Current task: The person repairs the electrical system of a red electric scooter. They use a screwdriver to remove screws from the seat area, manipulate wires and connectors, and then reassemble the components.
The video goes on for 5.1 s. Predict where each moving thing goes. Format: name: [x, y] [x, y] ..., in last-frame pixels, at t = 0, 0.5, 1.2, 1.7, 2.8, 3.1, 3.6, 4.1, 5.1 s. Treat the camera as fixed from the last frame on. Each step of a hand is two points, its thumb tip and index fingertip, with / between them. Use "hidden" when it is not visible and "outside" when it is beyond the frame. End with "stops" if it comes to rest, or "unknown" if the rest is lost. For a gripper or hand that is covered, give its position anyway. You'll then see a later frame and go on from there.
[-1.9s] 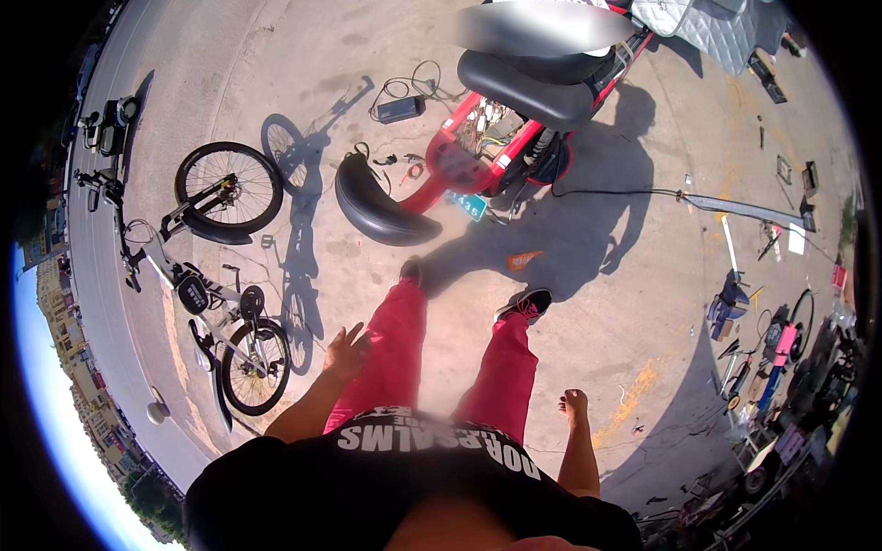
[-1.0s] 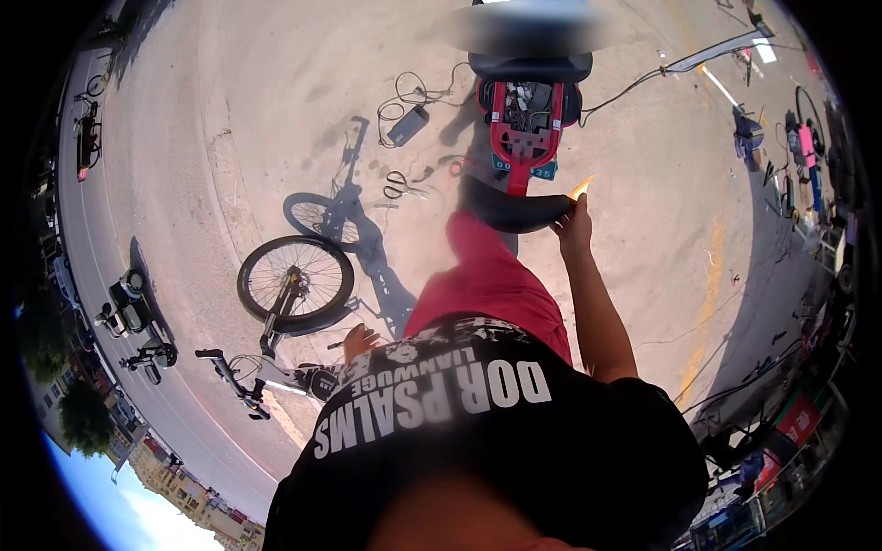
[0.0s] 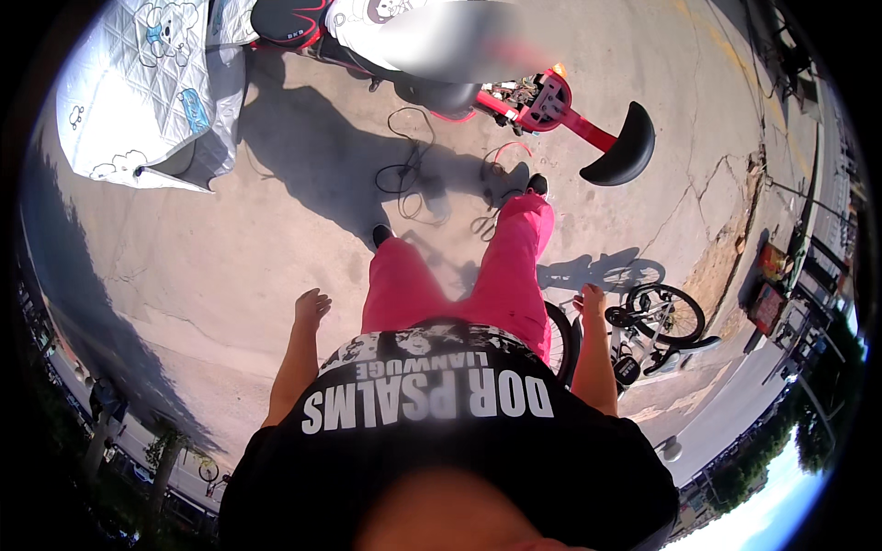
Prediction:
bundle of multicolored wires with connectors: [513, 94] [513, 94] [500, 99] [493, 93] hidden hidden hidden [470, 96] [468, 95]
left hand: [316, 290]/[318, 289] [338, 233]/[340, 225] [503, 96]/[513, 102] [496, 90]/[501, 89] [506, 102]/[509, 102] stops
right hand: [585, 286]/[583, 283] [467, 284]/[465, 285] [482, 119]/[484, 116] [475, 105]/[492, 105] [486, 103]/[495, 111] [486, 100]/[493, 106] [483, 107]/[494, 111] [493, 134]/[502, 136] [495, 132]/[504, 134]

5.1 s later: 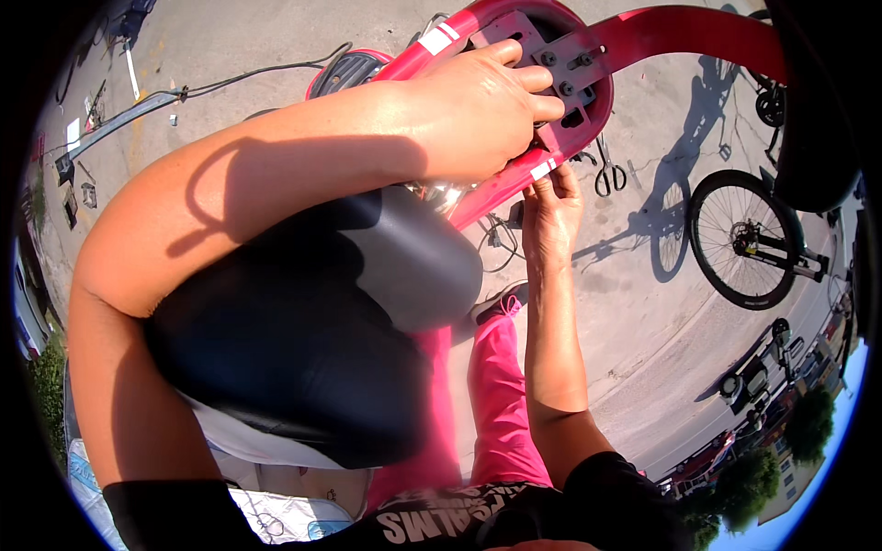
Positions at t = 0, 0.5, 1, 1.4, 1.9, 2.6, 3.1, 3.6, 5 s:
bundle of multicolored wires with connectors: [444, 196] [425, 190] [432, 173] [427, 182] [466, 179] [498, 129] [464, 140] [466, 151] [474, 83]
left hand: [491, 149]/[486, 144] [495, 156]/[495, 138] [488, 142]/[509, 127] [512, 124]/[527, 112] [527, 121]/[540, 120] [545, 79]/[566, 63] [475, 140]/[494, 118] [502, 123]/[506, 104] [470, 165]/[508, 160]
right hand: [533, 167]/[542, 148] [521, 174]/[520, 163] [521, 165]/[534, 151] [526, 164]/[534, 148] [538, 166]/[551, 140] [531, 166]/[541, 142] [567, 185]/[583, 155] [577, 127]/[562, 99] [456, 215]/[462, 188]

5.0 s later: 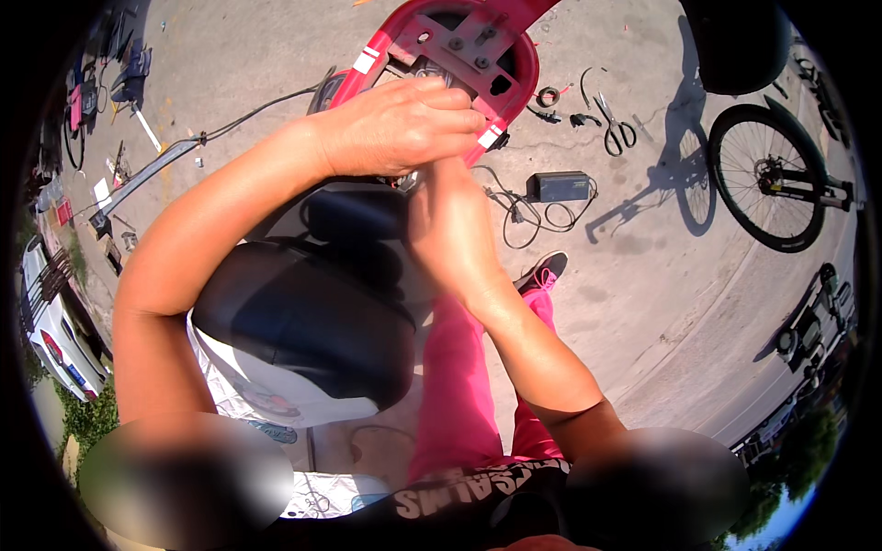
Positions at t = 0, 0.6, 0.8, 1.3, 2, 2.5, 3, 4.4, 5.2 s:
bundle of multicolored wires with connectors: [434, 77] [461, 82] [460, 82] [470, 83] [450, 87] [451, 84] hidden [409, 94] [409, 94]
left hand: [432, 149]/[463, 138] [431, 145]/[447, 127] [436, 154]/[456, 128] [431, 151]/[441, 135] [430, 153]/[443, 135] [439, 148]/[438, 140] [435, 152]/[437, 141] [443, 251]/[460, 234] [540, 200]/[537, 200]
right hand: [430, 194]/[430, 170] [439, 205]/[416, 189] [453, 184]/[456, 161] [439, 139]/[447, 138] [458, 179]/[462, 150] [508, 162]/[488, 116] [496, 174]/[482, 128] [450, 216]/[450, 144] [518, 83]/[510, 70]

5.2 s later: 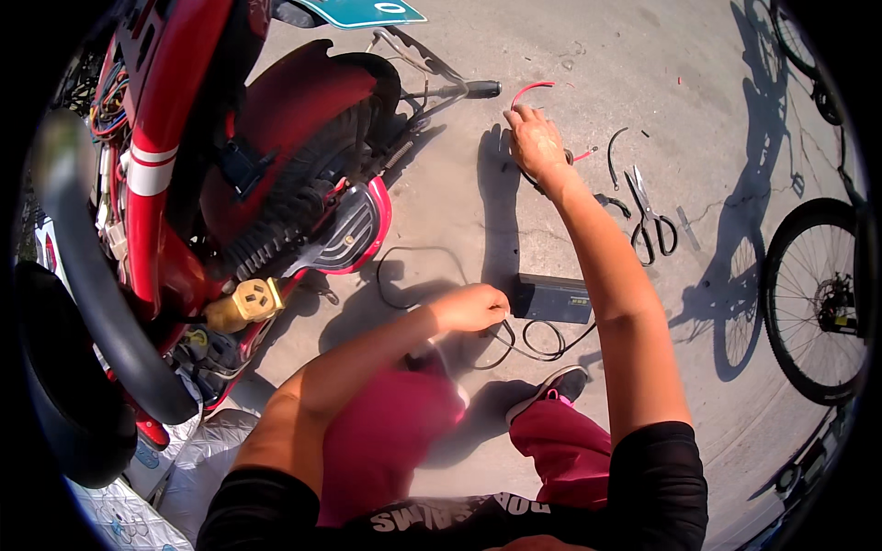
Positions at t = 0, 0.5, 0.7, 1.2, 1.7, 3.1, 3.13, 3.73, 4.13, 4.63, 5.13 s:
black-handled screwdriver: [462, 91] [462, 91] [462, 91] [459, 84] [612, 103] [553, 220] [561, 226] [453, 297] [444, 298] [401, 297] [433, 245]
left hand: [505, 314]/[505, 313] [419, 253]/[420, 260] [415, 255]/[414, 258] [399, 289]/[400, 294] [356, 232]/[380, 221] [398, 222]/[393, 225] [406, 224]/[400, 226] [299, 258]/[312, 241] [290, 246]/[309, 223] [252, 232]/[259, 218] [270, 163]/[293, 151]
right hand: [520, 136]/[512, 118] [534, 84]/[532, 81] [519, 93]/[508, 72] [482, 86]/[482, 77] [604, 117]/[603, 122] [566, 247]/[570, 241] [569, 251]/[572, 244] [482, 326]/[481, 285] [477, 324]/[470, 278] [432, 324]/[418, 298] [457, 281]/[453, 233]

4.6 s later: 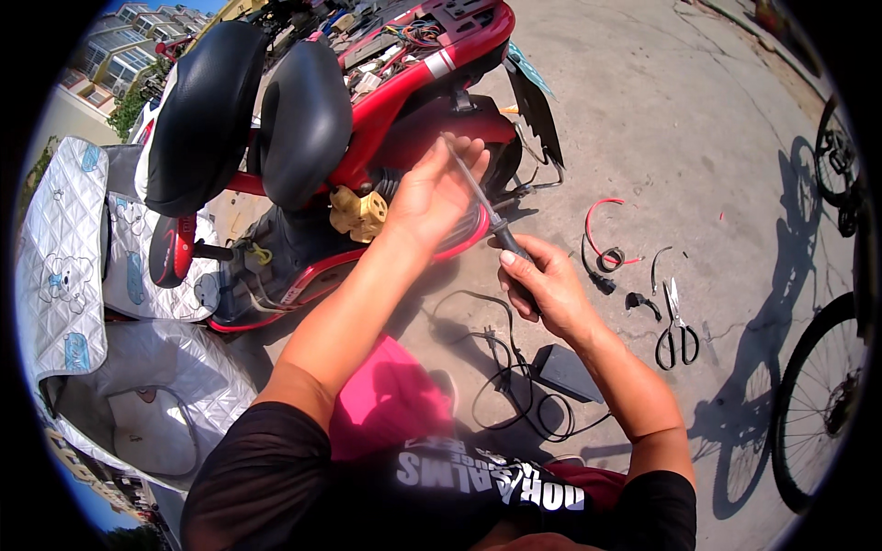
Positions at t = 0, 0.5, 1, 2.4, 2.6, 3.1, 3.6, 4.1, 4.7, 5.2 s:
black-handled screwdriver: [496, 223] [529, 197] [558, 183] [564, 156] [554, 149] [547, 122] [544, 131] [539, 185] [515, 187] [508, 174]
small black charging socket: [462, 102] [462, 102] [460, 91] [476, 96] [476, 95] [483, 102] [473, 91] [462, 79] stops
left hand: [437, 140]/[446, 136] [462, 122]/[468, 131] [472, 100]/[479, 98] [501, 113]/[489, 97] [516, 113]/[498, 90] [523, 112]/[509, 97] [513, 109]/[506, 100] [498, 88]/[486, 88] [484, 90]/[486, 89] [491, 93]/[486, 89]
right hand: [505, 257]/[498, 248] [531, 238]/[537, 212] [558, 227]/[562, 208] [568, 207]/[579, 192] [562, 203]/[572, 191] [552, 179]/[572, 171] [549, 189]/[570, 182] [541, 238]/[555, 222] [523, 236]/[538, 220] [514, 216]/[532, 202]

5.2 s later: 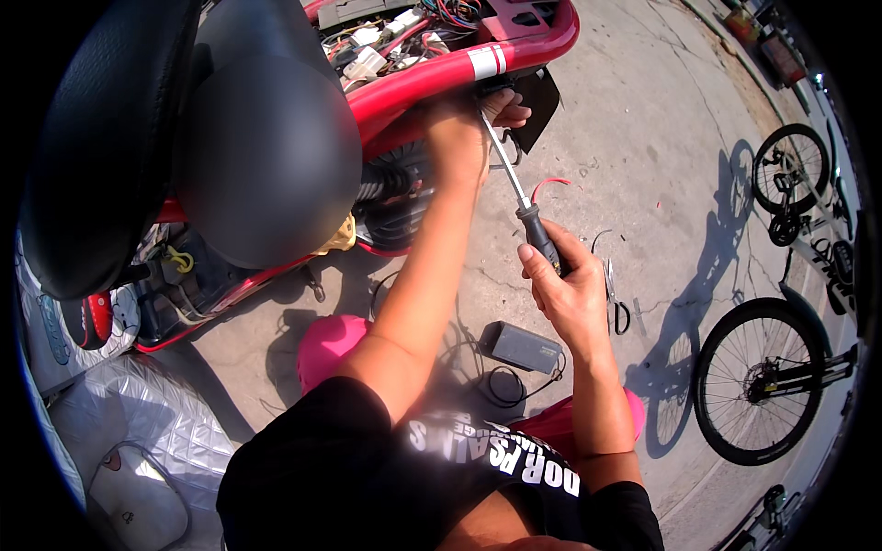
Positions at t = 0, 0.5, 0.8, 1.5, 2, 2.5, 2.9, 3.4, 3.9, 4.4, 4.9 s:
black-handled screwdriver: [525, 205] [528, 207] [528, 205] [570, 153] [556, 227] [521, 165] [600, 185] [617, 220] [609, 254] [576, 261] [584, 264]
small black charging socket: [492, 87] [495, 88] [496, 88] [503, 91] [491, 90] [495, 90] [499, 90] [501, 106] stops
left hand: [506, 92]/[497, 82] [508, 91]/[497, 78] [511, 93]/[500, 80] [517, 93]/[506, 81] [512, 90]/[510, 88] [508, 88]/[507, 92] [511, 91]/[506, 101] [579, 223]/[590, 219] [571, 224]/[578, 221] [550, 166]/[557, 174] [561, 163]/[570, 176]
right hand: [522, 248]/[531, 225] [522, 250]/[535, 226] [528, 254]/[537, 231] [528, 171]/[535, 166] [528, 222]/[528, 227] [498, 160]/[477, 154] [570, 180]/[558, 167] [609, 213]/[582, 194] [597, 255]/[583, 250] [576, 288]/[579, 271] [591, 283]/[571, 275]

